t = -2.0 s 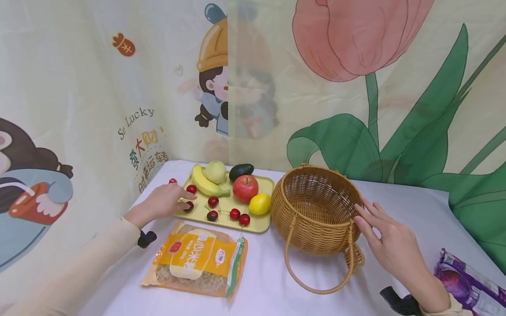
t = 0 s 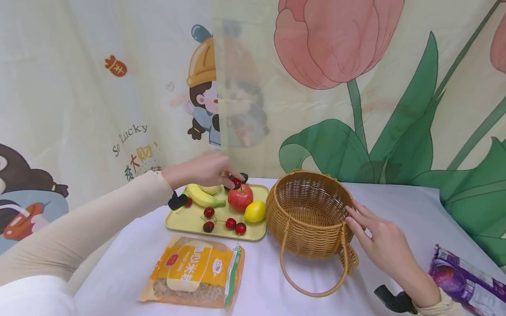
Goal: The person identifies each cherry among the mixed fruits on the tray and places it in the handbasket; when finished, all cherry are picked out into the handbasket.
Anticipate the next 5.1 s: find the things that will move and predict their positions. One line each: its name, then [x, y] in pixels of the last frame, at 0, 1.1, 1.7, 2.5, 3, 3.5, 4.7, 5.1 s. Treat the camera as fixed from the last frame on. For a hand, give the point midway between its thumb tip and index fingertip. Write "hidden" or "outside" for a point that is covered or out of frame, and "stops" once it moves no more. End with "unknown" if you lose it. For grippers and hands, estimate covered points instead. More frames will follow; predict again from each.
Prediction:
red cherry: [236, 183] [316, 190] [325, 202] [322, 210] [319, 221] stops
left hand: [237, 186] [319, 193] [327, 206] [326, 214] [326, 214] [326, 199] [178, 180] [171, 203]

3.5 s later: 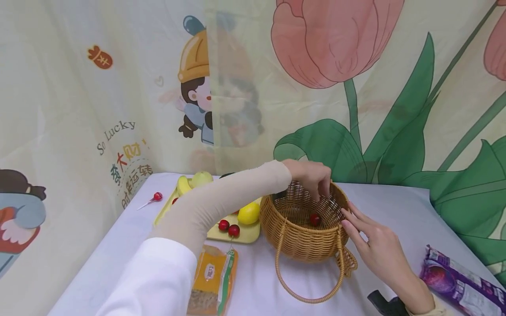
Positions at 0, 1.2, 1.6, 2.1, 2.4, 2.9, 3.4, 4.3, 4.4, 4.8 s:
red cherry: [175, 201] [175, 201] [175, 201] [175, 201] [177, 206] [177, 206] [174, 205] [223, 165] [240, 164] [299, 172]
left hand: [323, 201] [169, 180] [161, 205] [176, 207] [179, 208] [178, 209] [175, 208] [223, 167] [240, 166] [297, 173]

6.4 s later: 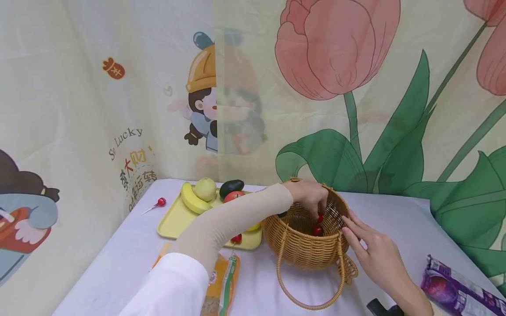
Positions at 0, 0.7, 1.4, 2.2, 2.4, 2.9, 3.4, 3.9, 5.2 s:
dark red cherry: [203, 234] [203, 234] [203, 234] [203, 234] [203, 234] [203, 234] [203, 234] [205, 234] [202, 209]
left hand: [320, 220] [324, 218] [298, 186] [201, 199] [187, 213] [189, 225] [202, 235] [204, 239] [200, 213]

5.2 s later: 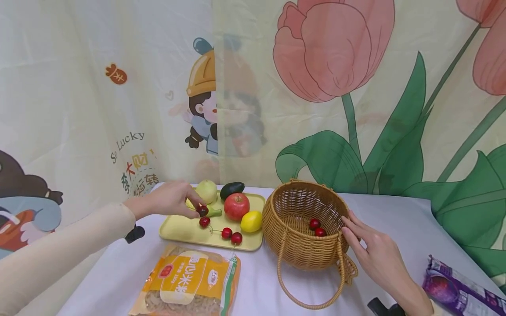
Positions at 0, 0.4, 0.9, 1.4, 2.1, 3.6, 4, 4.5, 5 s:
dark red cherry: [202, 211] [231, 185] [287, 184] [319, 193] [327, 210] [321, 226] stops
left hand: [200, 214] [230, 190] [287, 185] [320, 196] [328, 214] [327, 220] [328, 217] [317, 190] [260, 172]

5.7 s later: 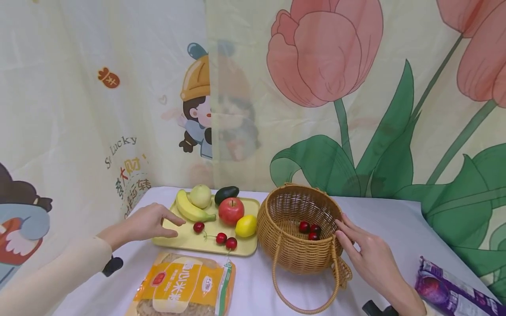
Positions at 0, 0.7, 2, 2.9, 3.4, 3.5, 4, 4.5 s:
red cherry: [198, 227] [198, 227] [205, 228] [199, 204] [237, 179] [248, 178] [305, 191] [317, 209]
left hand: [180, 230] [196, 226] [205, 230] [198, 207] [235, 180] [247, 179] [303, 193] [316, 210]

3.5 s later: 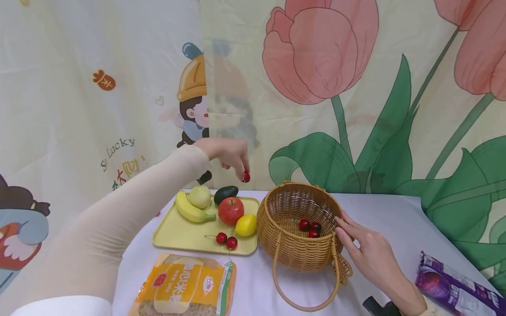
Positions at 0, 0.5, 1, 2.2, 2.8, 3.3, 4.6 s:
red cherry: [246, 177] [303, 189] [316, 207] [313, 223] stops
left hand: [245, 178] [302, 191] [315, 208] [317, 221] [317, 222] [317, 215] [197, 205]

